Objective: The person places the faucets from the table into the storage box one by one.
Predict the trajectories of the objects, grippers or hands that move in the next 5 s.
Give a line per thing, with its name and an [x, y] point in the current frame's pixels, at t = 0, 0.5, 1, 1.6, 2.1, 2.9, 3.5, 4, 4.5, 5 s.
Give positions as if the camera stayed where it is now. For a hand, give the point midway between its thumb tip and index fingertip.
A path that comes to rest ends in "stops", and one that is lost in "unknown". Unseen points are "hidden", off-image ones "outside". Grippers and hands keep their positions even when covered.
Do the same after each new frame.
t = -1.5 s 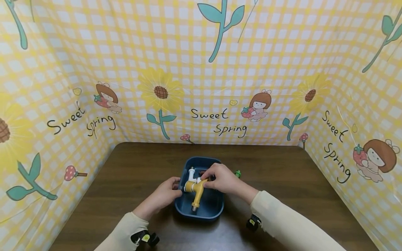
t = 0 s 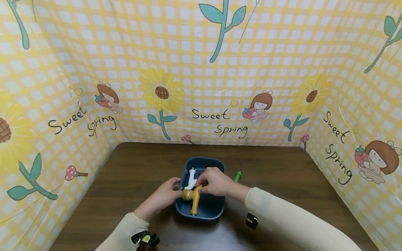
right hand: [190, 188] [190, 188] [189, 188] [190, 185] [193, 182] [199, 179] [206, 175] [210, 176] [214, 173] [217, 174]

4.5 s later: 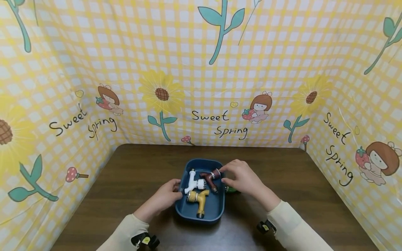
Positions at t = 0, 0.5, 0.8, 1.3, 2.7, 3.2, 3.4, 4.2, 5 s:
green faucet: [232, 189] [232, 189] [232, 189] [232, 189] [232, 189] [232, 189] [232, 189] [241, 182] [244, 181]
right hand: [213, 175] [216, 175] [218, 177] [220, 177] [231, 173] [232, 175] [232, 177] [230, 185] [230, 186]

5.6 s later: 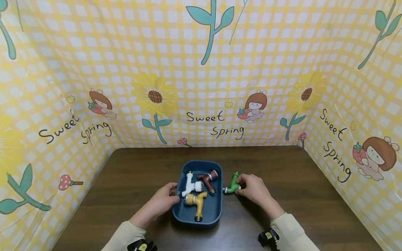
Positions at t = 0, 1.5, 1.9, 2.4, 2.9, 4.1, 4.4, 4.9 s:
green faucet: [234, 185] [234, 182] [236, 179] [238, 177] [238, 175] [240, 170] stops
right hand: [228, 186] [230, 181] [232, 179] [234, 177] [234, 175] [236, 171] stops

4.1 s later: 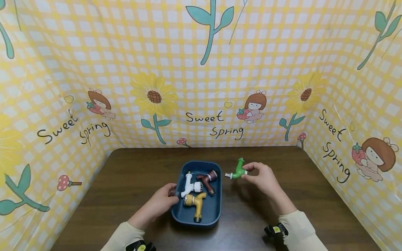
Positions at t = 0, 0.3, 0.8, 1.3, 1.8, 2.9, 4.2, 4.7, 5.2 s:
green faucet: [239, 171] [239, 171] [237, 170] [236, 170] [231, 172] [220, 170] [208, 169] [205, 170] [203, 170]
right hand: [235, 171] [235, 171] [233, 171] [233, 172] [227, 173] [217, 170] [204, 169] [201, 168] [198, 168]

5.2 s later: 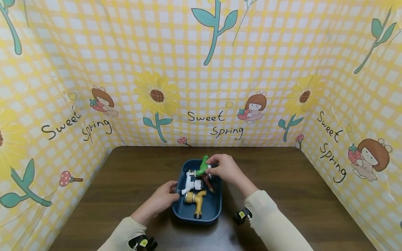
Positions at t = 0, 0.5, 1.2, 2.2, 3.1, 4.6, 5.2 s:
green faucet: [203, 168] [201, 168] [199, 168] [196, 171] [194, 172] [195, 176] [197, 178]
right hand: [199, 166] [197, 166] [196, 167] [193, 169] stops

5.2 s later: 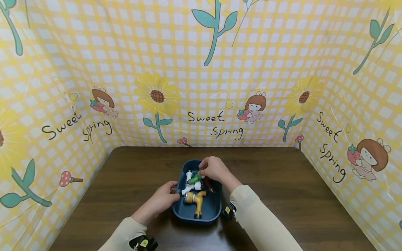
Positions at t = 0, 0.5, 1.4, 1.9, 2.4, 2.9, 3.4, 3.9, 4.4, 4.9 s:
right hand: [192, 170] [193, 170] [194, 169] [196, 168] [197, 168] [199, 168] [200, 170] [202, 171] [206, 173] [208, 176]

